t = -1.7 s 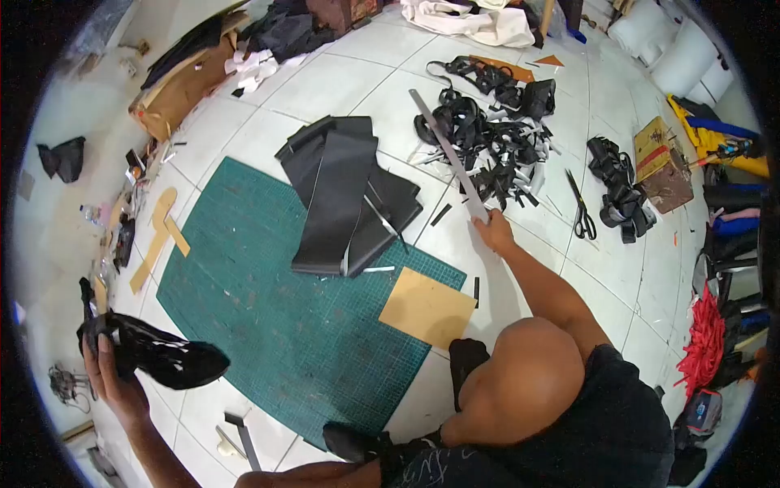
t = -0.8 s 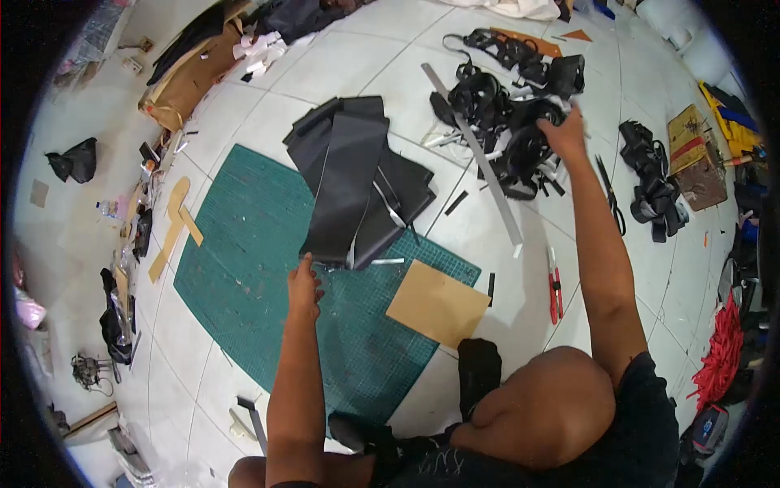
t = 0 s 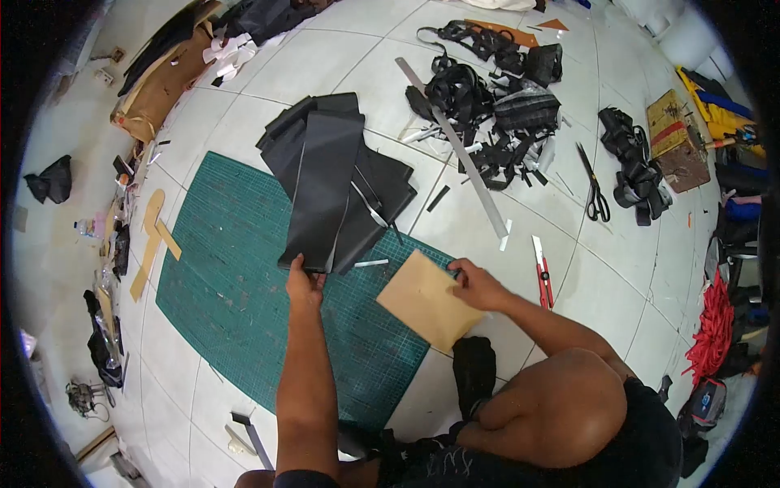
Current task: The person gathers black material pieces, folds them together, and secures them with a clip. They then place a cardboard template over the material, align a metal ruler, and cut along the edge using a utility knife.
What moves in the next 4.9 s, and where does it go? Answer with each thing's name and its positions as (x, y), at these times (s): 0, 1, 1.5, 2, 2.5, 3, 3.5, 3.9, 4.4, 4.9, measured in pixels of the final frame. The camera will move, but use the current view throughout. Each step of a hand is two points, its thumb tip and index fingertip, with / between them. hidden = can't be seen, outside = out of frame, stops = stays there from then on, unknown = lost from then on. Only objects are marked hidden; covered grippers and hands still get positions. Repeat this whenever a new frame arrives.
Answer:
long metal ruler: (457, 144) (457, 144) (423, 123) (432, 120) stops
rectangular cardboard template: (429, 300) (483, 217) stops
folded black material piece: (323, 189) (296, 263) (287, 308) (289, 335) (303, 414) (303, 414) (303, 414) (303, 414) (303, 414) hidden
folded black material piece: hidden (322, 163) (322, 163) (338, 195) (340, 195) (241, 230) (224, 291) (281, 341) stops
left hand: (297, 253)/(304, 255) (272, 331)/(274, 329) (269, 381)/(268, 379) (289, 412)/(287, 409) (284, 415)/(271, 423) (280, 278)/(237, 272) (225, 360)/(224, 351) (265, 382)/(264, 385) (275, 406)/(274, 402) (274, 415)/(275, 423)
right hand: (449, 291)/(453, 275) (601, 335)/(612, 338) (453, 170)/(455, 158) (297, 146)/(288, 130) (294, 145)/(287, 137) (218, 211)/(213, 199) (182, 204)/(179, 194) (275, 284)/(274, 270) stops

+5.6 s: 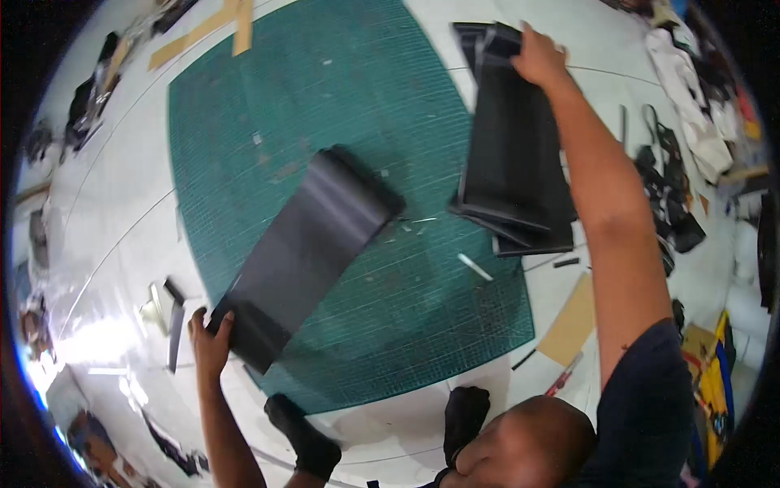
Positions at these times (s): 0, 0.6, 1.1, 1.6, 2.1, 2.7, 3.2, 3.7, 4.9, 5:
folded black material piece: (509, 132) (510, 151) (567, 144) (423, 162) (249, 210) (291, 267) (283, 257) stops
folded black material piece: hidden hidden hidden (636, 313) (636, 313) (636, 313) (518, 146) (519, 145) hidden hidden
left hand: (227, 316)/(202, 309) (253, 282)/(235, 266) (527, 274)/(460, 167) (444, 395)/(407, 265) (216, 328)/(216, 316) (248, 296)/(236, 285) (245, 293)/(230, 277) (241, 297)/(229, 281) (238, 403)/(227, 352) (212, 384)/(208, 349)
right hand: (517, 56)/(523, 24) (532, 58)/(552, 61) (709, 214)/(722, 158) (736, 236)/(745, 175) outside (332, 202)/(343, 164) (554, 76)/(564, 57) (560, 81)/(568, 69) unknown

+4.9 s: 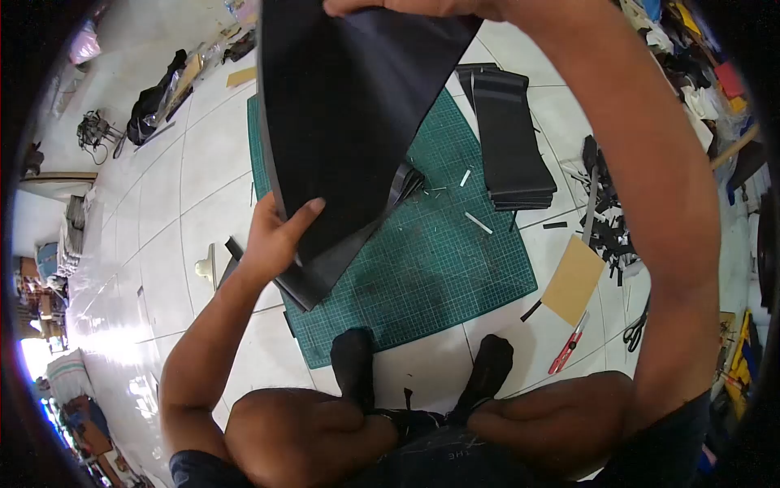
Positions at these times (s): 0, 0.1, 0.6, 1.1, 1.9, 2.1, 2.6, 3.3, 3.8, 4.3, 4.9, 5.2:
folded black material piece: (341, 122) (280, 142) (295, 206) (307, 205) (293, 194) (292, 206) (311, 214) (279, 223) (270, 224) stops
left hand: (320, 204)/(317, 191) (295, 217)/(295, 207) (284, 254)/(282, 251) (306, 250)/(292, 232) (282, 223)/(281, 214) (269, 227)/(269, 216) (329, 231)/(336, 190) (335, 231)/(343, 217) stops
right hand: (343, 3)/outside (348, 35)/(358, 29) (371, 161)/(379, 144) (380, 171)/(396, 149) (395, 216)/(401, 189) (377, 241)/(382, 208) (377, 253)/(386, 216) (372, 258)/(386, 211) (383, 256)/(377, 213) (388, 261)/(390, 216) (384, 261)/(386, 224) (384, 260)/(388, 222)

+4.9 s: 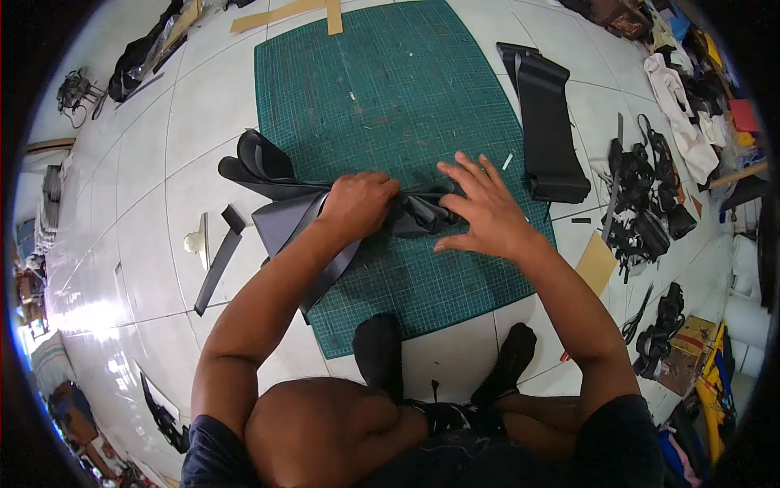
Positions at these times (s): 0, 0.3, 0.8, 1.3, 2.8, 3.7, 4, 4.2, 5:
folded black material piece: (331, 204) (332, 204) (333, 203) (331, 201) (329, 201) (332, 199) (330, 198) (334, 196) (335, 219)
right hand: (443, 248)/(446, 206) (444, 248)/(450, 205) (436, 254)/(439, 212) (446, 252)/(454, 222) (442, 230)/(445, 214) (442, 226)/(456, 198) (440, 238)/(444, 208) (429, 239)/(432, 223) (406, 195)/(406, 177)

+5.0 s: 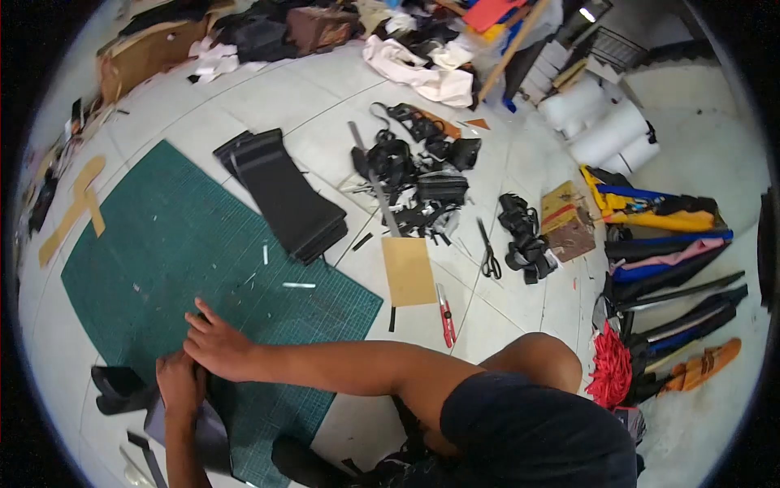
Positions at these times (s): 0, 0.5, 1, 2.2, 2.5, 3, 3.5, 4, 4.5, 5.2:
folded black material piece: (177, 403) (191, 367) (189, 387) (176, 387) (176, 388) (176, 390) (174, 390) (174, 385) (174, 387) (195, 383)
left hand: (199, 368)/(193, 361) (169, 408)/(160, 392) (160, 420)/(150, 407) (217, 363)/(209, 349) (217, 361)/(210, 355) (219, 362)/(212, 358) (218, 366)/(214, 359) (219, 366)/(214, 353) (218, 369)/(211, 358) (156, 432)/(150, 426)
right hand: (200, 353)/(191, 340) (218, 324)/(219, 323) (230, 340)/(225, 336) (246, 353)/(248, 337) (249, 344)/(251, 335) (248, 339)/(251, 327) (240, 354)/(202, 336) (246, 356)/(238, 333) (241, 346)/(241, 334) (245, 334)/(246, 320)

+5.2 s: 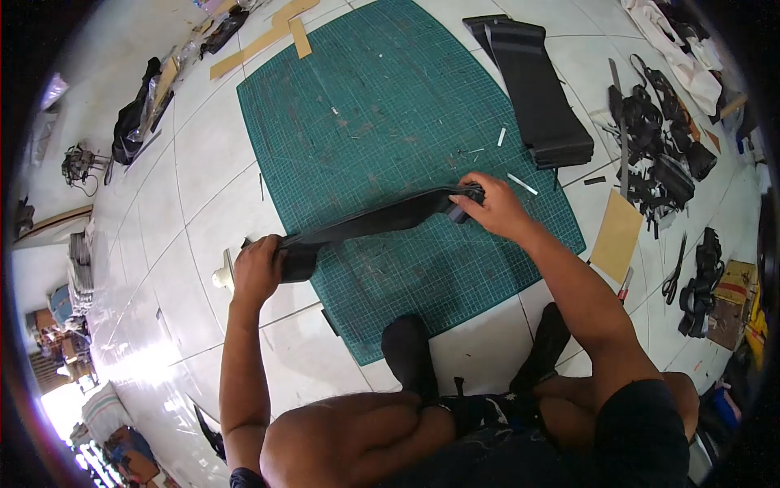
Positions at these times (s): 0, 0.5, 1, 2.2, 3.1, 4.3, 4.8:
folded black material piece: (366, 223) (378, 213) (373, 214) (410, 231) stops
left hand: (283, 252)/(279, 245) (291, 252)/(288, 240) (285, 251)/(280, 245) (334, 250)/(326, 254) (327, 259)/(318, 248) (347, 260)/(336, 239) (348, 283)/(338, 265)
right hand: (455, 201)/(462, 188) (464, 186)/(472, 173) (463, 181)/(471, 167) (465, 161)/(474, 131) (367, 266)/(356, 236) stops

